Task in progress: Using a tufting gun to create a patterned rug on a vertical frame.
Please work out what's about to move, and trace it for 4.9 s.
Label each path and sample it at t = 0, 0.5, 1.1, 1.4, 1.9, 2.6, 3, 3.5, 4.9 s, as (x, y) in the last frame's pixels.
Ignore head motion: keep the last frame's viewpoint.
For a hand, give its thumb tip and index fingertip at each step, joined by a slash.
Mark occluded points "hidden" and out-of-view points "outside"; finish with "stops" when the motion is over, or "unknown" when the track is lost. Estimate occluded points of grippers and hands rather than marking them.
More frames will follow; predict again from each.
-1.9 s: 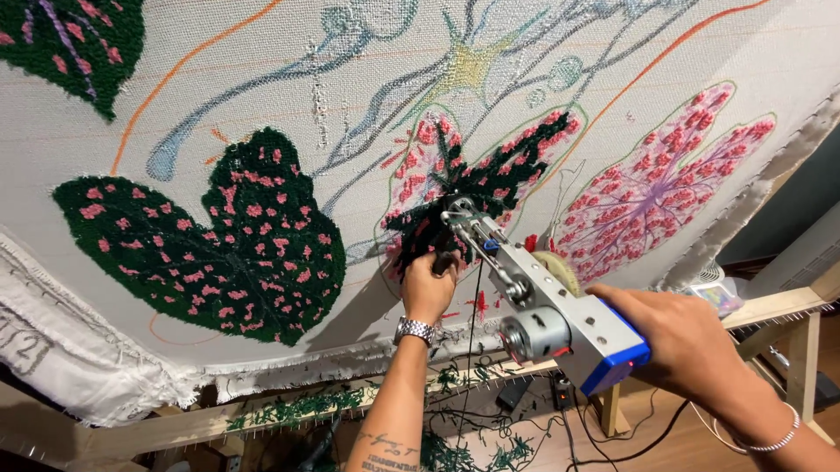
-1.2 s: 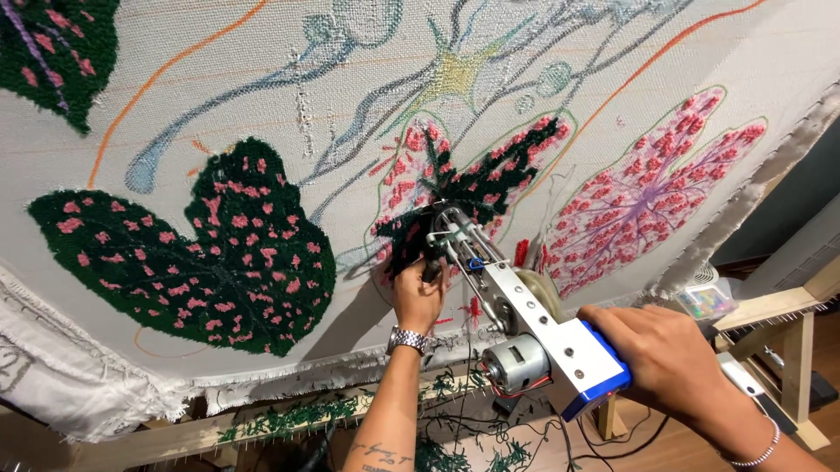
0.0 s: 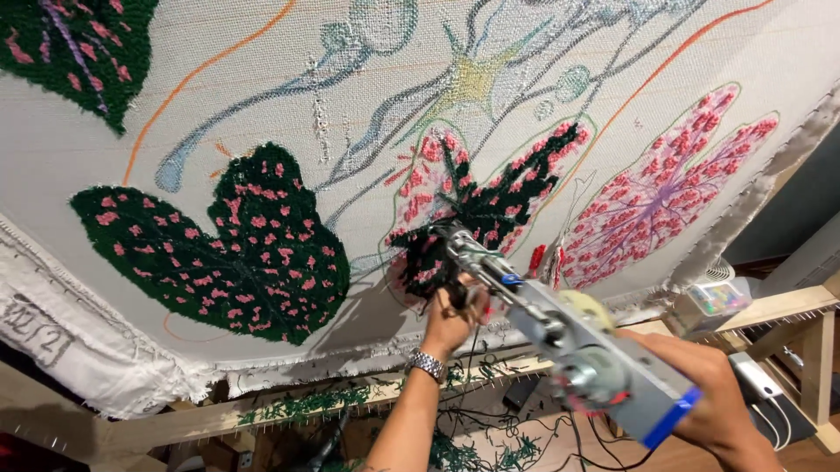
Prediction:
silver and blue tufting gun: (577, 341) (657, 326) (690, 307) (693, 308) (678, 309) (666, 316) (647, 310) (643, 305) (583, 279)
left hand: (480, 291)/(485, 281) (528, 304)/(543, 306) (464, 232)/(449, 223) (448, 211)/(435, 204) (446, 217)/(436, 209) (480, 250)/(468, 247) (541, 294)/(540, 296) (520, 307)/(533, 310) (505, 265)/(497, 270)
right hand: (619, 392)/(617, 333) (683, 402)/(680, 382) (697, 393)/(683, 375) (702, 397)/(689, 378) (692, 395)/(681, 373) (680, 395)/(672, 376) (676, 395)/(664, 379) (672, 389)/(661, 371) (601, 354)/(593, 325)

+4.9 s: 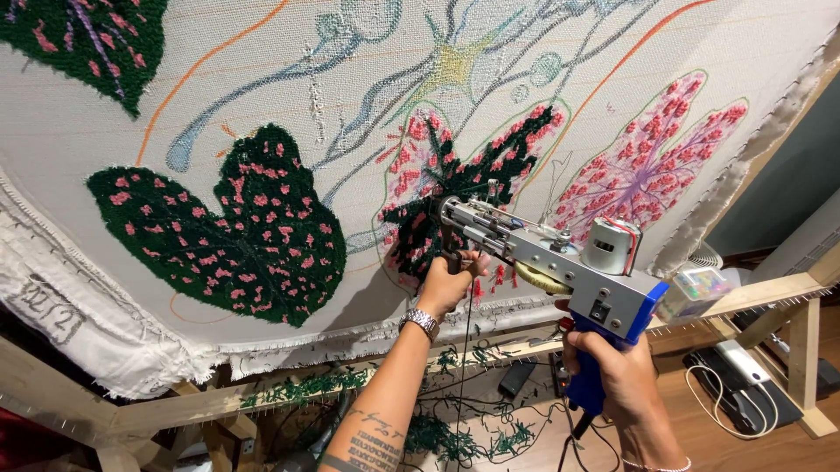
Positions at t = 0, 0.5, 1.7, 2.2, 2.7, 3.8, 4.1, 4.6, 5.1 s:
silver and blue tufting gun: (558, 267) (515, 269) (525, 260) (556, 268) (617, 273) (573, 277) (546, 267) (532, 261) (535, 257)
left hand: (487, 259)/(480, 264) (459, 248)/(454, 246) (462, 232)/(462, 230) (461, 246)/(470, 231) (511, 258)/(516, 262) (499, 270)/(495, 282) (484, 254)/(482, 258) (467, 249)/(467, 246) (461, 245)/(468, 237)
right hand: (572, 334)/(566, 309) (518, 335)/(522, 324) (529, 330)/(530, 318) (570, 340)/(571, 317) (632, 362)/(626, 341) (595, 353)/(592, 339) (560, 336)/(554, 315) (544, 327)/(536, 312) (547, 321)/(543, 301)

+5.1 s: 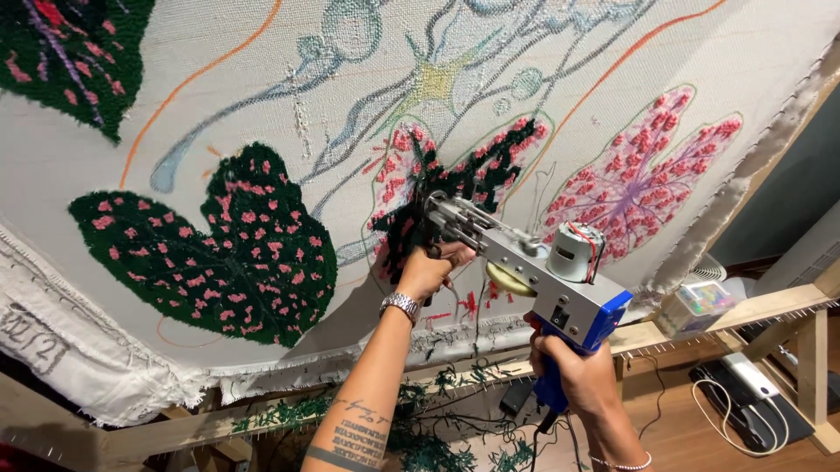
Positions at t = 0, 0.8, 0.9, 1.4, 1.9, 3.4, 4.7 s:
silver and blue tufting gun: (530, 271) (552, 268) (569, 277) (628, 288) (634, 291) (584, 283) (611, 302)
left hand: (456, 258)/(464, 249) (463, 260)/(475, 243) (475, 269)/(487, 252) (524, 277)/(525, 284) (519, 284)/(525, 280) (504, 293)/(505, 293) (508, 308)/(508, 308)
right hand: (541, 337)/(537, 316) (568, 341)/(560, 311) (590, 354)/(583, 327) (659, 376)/(647, 347) (668, 377)/(641, 344) (619, 364)/(592, 338) (663, 372)/(622, 359)

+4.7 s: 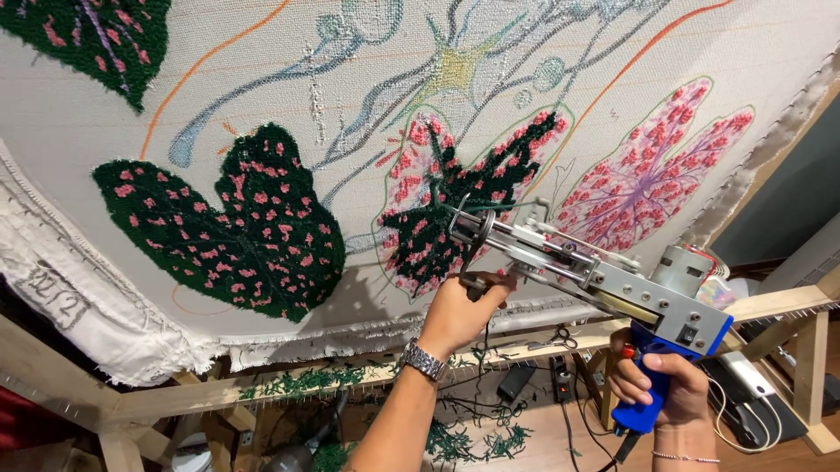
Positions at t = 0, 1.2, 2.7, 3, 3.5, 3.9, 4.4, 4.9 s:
silver and blue tufting gun: (610, 286) (616, 273) (598, 265) (586, 264) (551, 266) (600, 288) (583, 276) (571, 263)
left hand: (508, 288)/(508, 289) (506, 288)/(513, 287) (496, 270)/(499, 279) (498, 265)/(493, 283) (488, 256)/(474, 272) (515, 282)/(504, 292) (502, 269)/(492, 279) (495, 259)/(482, 270)
right hand: (658, 357)/(619, 344) (672, 348)/(626, 334) (624, 340)/(612, 331) (610, 335)/(597, 323) (576, 340)/(573, 324) (634, 362)/(626, 343) (613, 345)/(604, 331) (592, 334)/(582, 308)

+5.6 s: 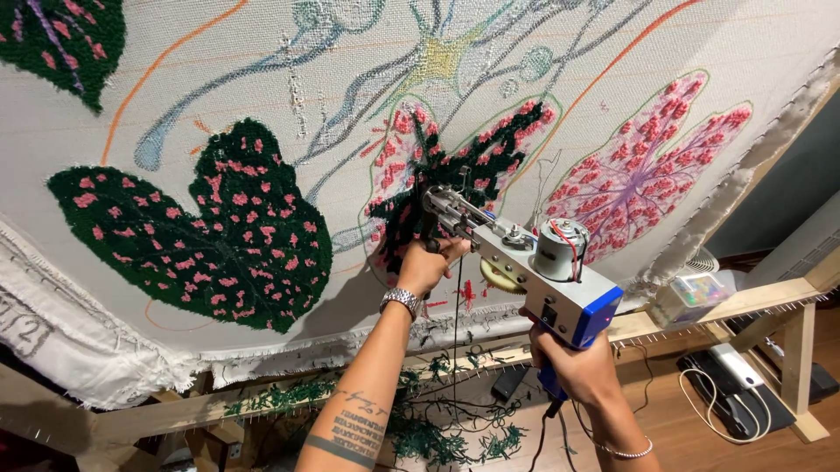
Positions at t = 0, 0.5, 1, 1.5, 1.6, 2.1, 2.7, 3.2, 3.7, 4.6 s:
silver and blue tufting gun: (522, 266) (528, 263) (537, 255) (598, 270) (608, 276) (625, 281) (618, 287) (636, 284) (604, 285) (619, 282)
left hand: (471, 244)/(464, 246) (468, 242)/(465, 241) (467, 238)/(465, 234) (494, 269)/(497, 250) (503, 274)/(509, 257) (512, 266)/(517, 260) (500, 286)/(517, 276) (428, 209)/(417, 201) (418, 225)/(413, 231) (500, 289)/(508, 292)
right hand: (538, 334)/(536, 314) (546, 333)/(537, 315) (550, 326)/(543, 304) (622, 356)/(609, 327) (636, 362)/(620, 337) (652, 373)/(629, 343) (655, 376)/(633, 351) (665, 374)/(643, 345) (639, 372)/(623, 349) (658, 369)/(628, 345)

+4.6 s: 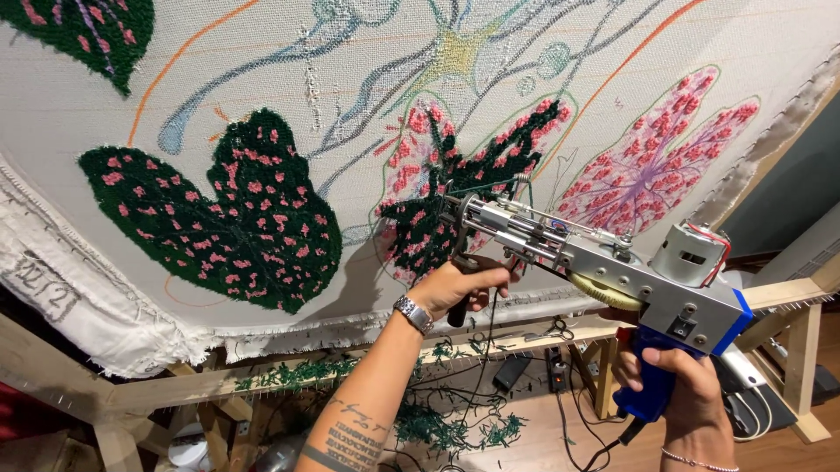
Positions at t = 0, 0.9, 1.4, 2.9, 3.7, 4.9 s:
silver and blue tufting gun: (619, 271) (582, 266) (553, 252) (600, 269) (622, 271) (571, 249)
left hand: (503, 276)/(511, 280) (500, 277)/(491, 283) (485, 245)/(482, 249) (506, 259)/(516, 255) (511, 266)/(522, 263) (498, 249)/(491, 258)
right hand: (655, 356)/(626, 334) (613, 340)/(602, 325) (569, 327)/(558, 300) (629, 358)/(617, 334) (642, 349)/(632, 331) (589, 323)/(575, 304)

